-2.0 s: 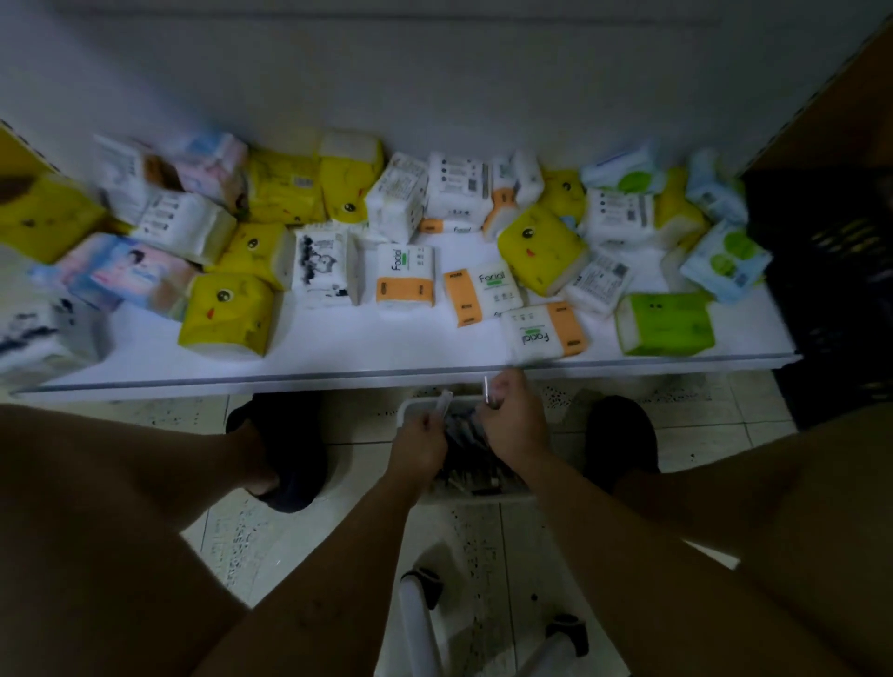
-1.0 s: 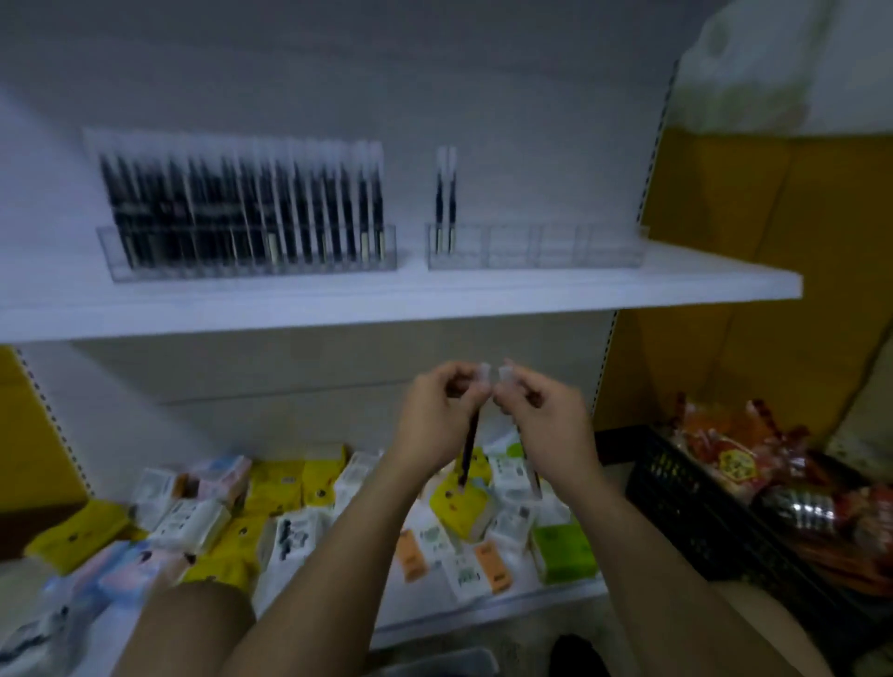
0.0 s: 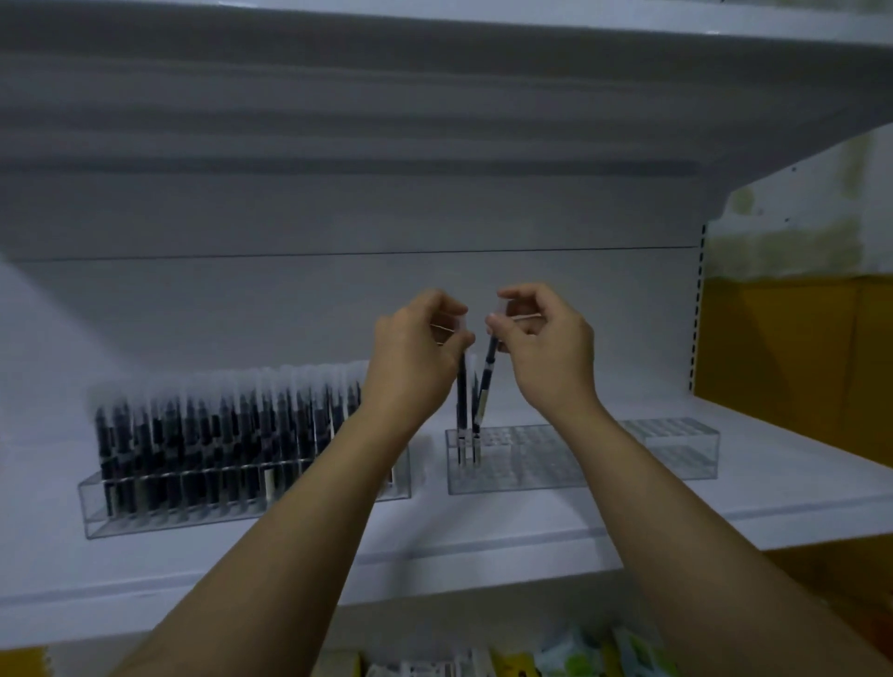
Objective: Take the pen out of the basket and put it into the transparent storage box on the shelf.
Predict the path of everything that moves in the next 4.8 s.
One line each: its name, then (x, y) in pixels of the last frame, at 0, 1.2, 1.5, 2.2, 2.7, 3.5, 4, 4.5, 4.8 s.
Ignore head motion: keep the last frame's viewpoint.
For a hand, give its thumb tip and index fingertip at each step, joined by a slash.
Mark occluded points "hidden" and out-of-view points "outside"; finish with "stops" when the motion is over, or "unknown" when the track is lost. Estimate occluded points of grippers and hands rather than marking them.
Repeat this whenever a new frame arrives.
black pen with clear cap: (462, 377) (461, 417) stops
black pen with clear cap: (488, 366) (476, 413) stops
left hand: (470, 328)/(464, 313) (453, 366)/(458, 352) (461, 385)/(463, 348) (489, 594)/(485, 550) outside outside outside outside outside
right hand: (491, 312)/(497, 295) (490, 408)/(471, 345) (483, 417)/(482, 341) (518, 606)/(521, 547) outside outside outside outside outside

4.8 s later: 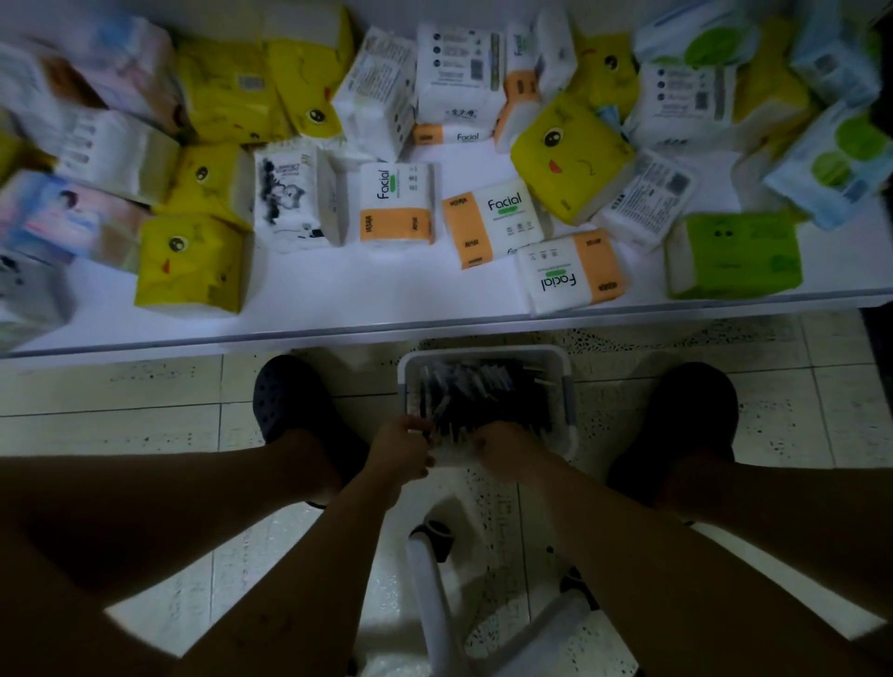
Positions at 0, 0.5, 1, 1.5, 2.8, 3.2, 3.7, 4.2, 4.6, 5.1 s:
black pen with clear cap: hidden (460, 397) (505, 383) hidden hidden hidden hidden hidden hidden hidden
black pen with clear cap: hidden (526, 402) (556, 395) outside hidden hidden hidden hidden hidden hidden
left hand: (417, 444)/(435, 428) (449, 421)/(463, 411) (486, 391)/(514, 399) unknown
right hand: (482, 446)/(477, 451) (521, 406)/(531, 416) (564, 425)/(544, 435) outside/(850, 205) unknown

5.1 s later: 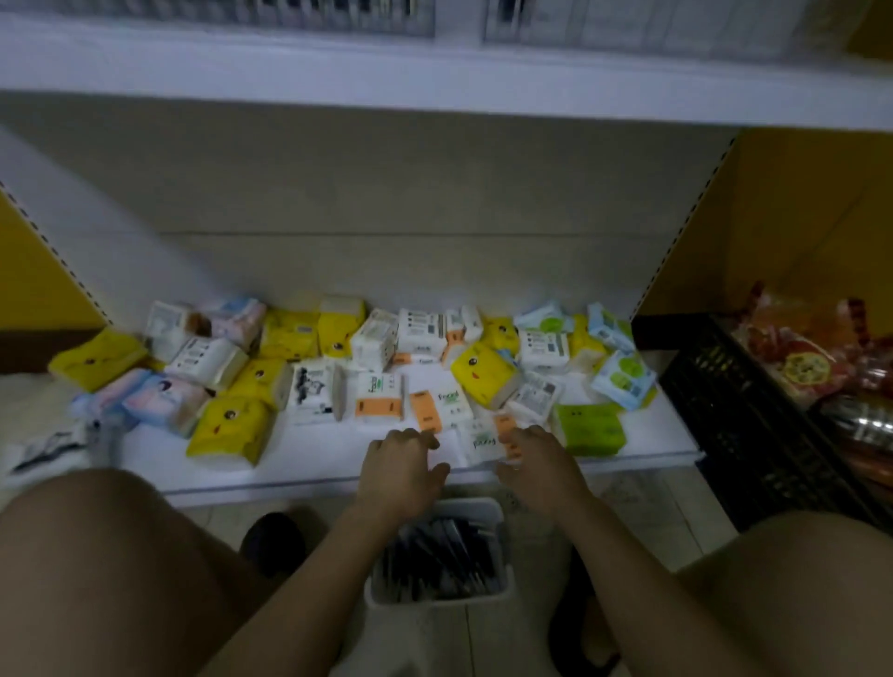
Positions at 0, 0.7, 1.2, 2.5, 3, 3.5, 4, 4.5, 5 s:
black pen with clear cap: hidden hidden hidden hidden (394, 541) (455, 469) (557, 275) outside outside
black pen with clear cap: hidden hidden hidden hidden (465, 526) (510, 474) (578, 295) outside outside
left hand: (450, 459)/(438, 438) (427, 571)/(426, 579) (430, 596)/(426, 603) (390, 566)/(386, 586) (420, 560)/(426, 554) (448, 487)/(460, 495) (551, 268)/(571, 297) outside outside
right hand: (492, 460)/(499, 436) (479, 572)/(480, 581) (498, 566)/(501, 581) (435, 577)/(443, 563) (471, 547)/(470, 538) (500, 461)/(496, 467) (573, 290)/(571, 287) outside outside

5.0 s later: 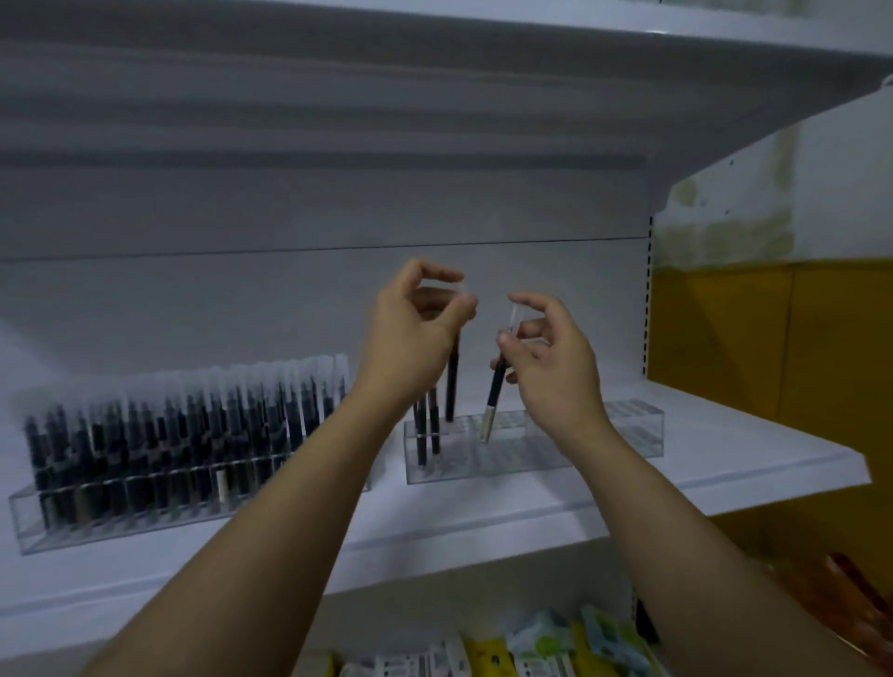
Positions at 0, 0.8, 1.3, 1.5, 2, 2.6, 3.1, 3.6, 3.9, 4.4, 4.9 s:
black pen with clear cap: (453, 359) (443, 358) (447, 365) (448, 379) (447, 389) (447, 386) (447, 399) stops
black pen with clear cap: (500, 373) (465, 363) (474, 362) (474, 364) (459, 392) stops
left hand: (473, 290)/(463, 276) (459, 312)/(455, 301) (458, 319)/(454, 311) (463, 334)/(458, 327) (458, 336)/(450, 334) (450, 337)/(447, 330) (449, 355)/(447, 346) (462, 428)/(448, 372) (481, 610)/(469, 563) outside outside
right hand: (502, 331)/(509, 294) (467, 327)/(478, 297) (475, 326)/(486, 296) (473, 333)/(482, 301) (464, 394)/(452, 334) (465, 401)/(458, 332) (466, 403)/(464, 331) (482, 445)/(497, 378) (505, 606)/(509, 561) outside outside

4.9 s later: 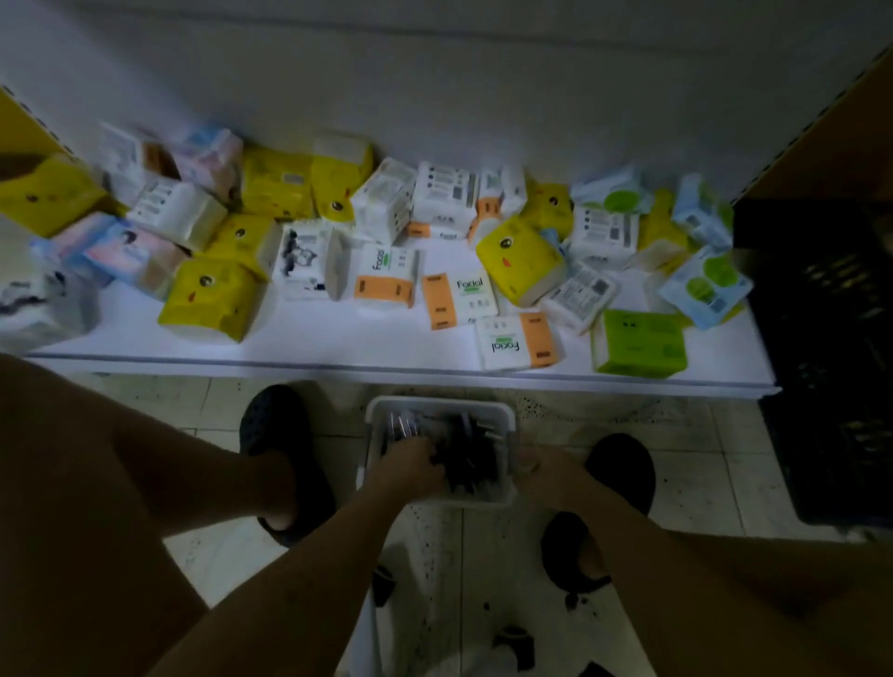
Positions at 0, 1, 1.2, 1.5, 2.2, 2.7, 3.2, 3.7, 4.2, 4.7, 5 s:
black pen with clear cap: hidden hidden hidden hidden (382, 448) (427, 424) (518, 293) hidden hidden hidden hidden
black pen with clear cap: hidden hidden hidden hidden hidden (484, 425) (581, 324) hidden hidden hidden hidden
left hand: (442, 465)/(442, 457) (424, 481)/(423, 483) (413, 469)/(420, 468) (395, 470)/(401, 470) (393, 448)/(400, 459) (419, 422)/(433, 434) (539, 294)/(541, 319) unknown
right hand: (498, 464)/(496, 468) (470, 477)/(466, 468) (463, 477)/(456, 467) (441, 480)/(429, 478) (428, 474)/(430, 481) (486, 435)/(476, 431) (551, 301)/(541, 305) unknown

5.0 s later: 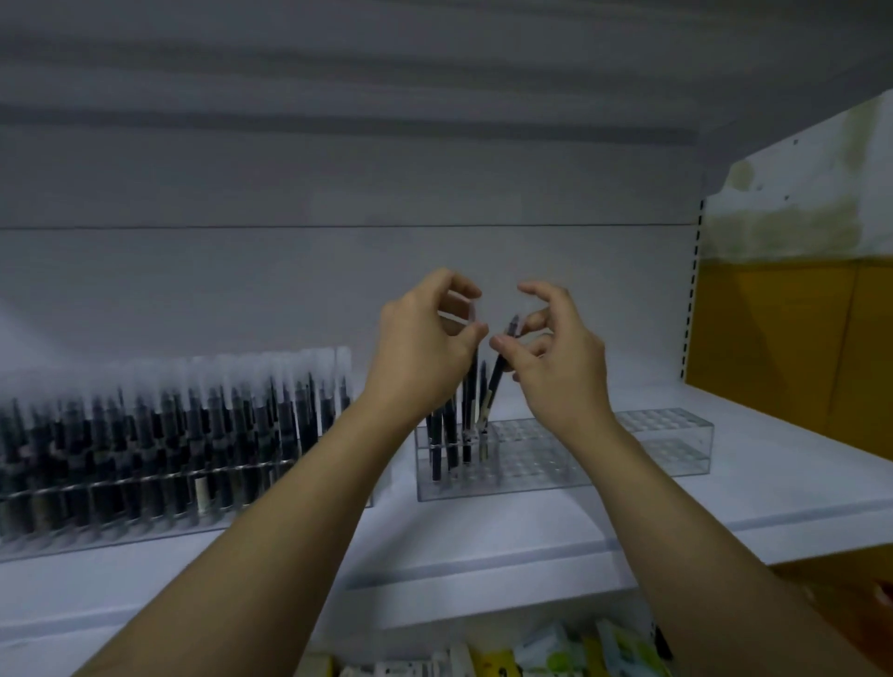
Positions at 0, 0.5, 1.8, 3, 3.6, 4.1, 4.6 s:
black pen with clear cap: (472, 360) (469, 392) (478, 445) hidden hidden hidden hidden
black pen with clear cap: (501, 362) (496, 375) (500, 444) hidden hidden hidden hidden
left hand: (489, 317)/(481, 294) (476, 339)/(468, 327) (470, 561)/(463, 499) outside outside outside outside
right hand: (492, 331)/(516, 282) (480, 347)/(491, 298) (510, 566)/(511, 478) outside outside outside outside

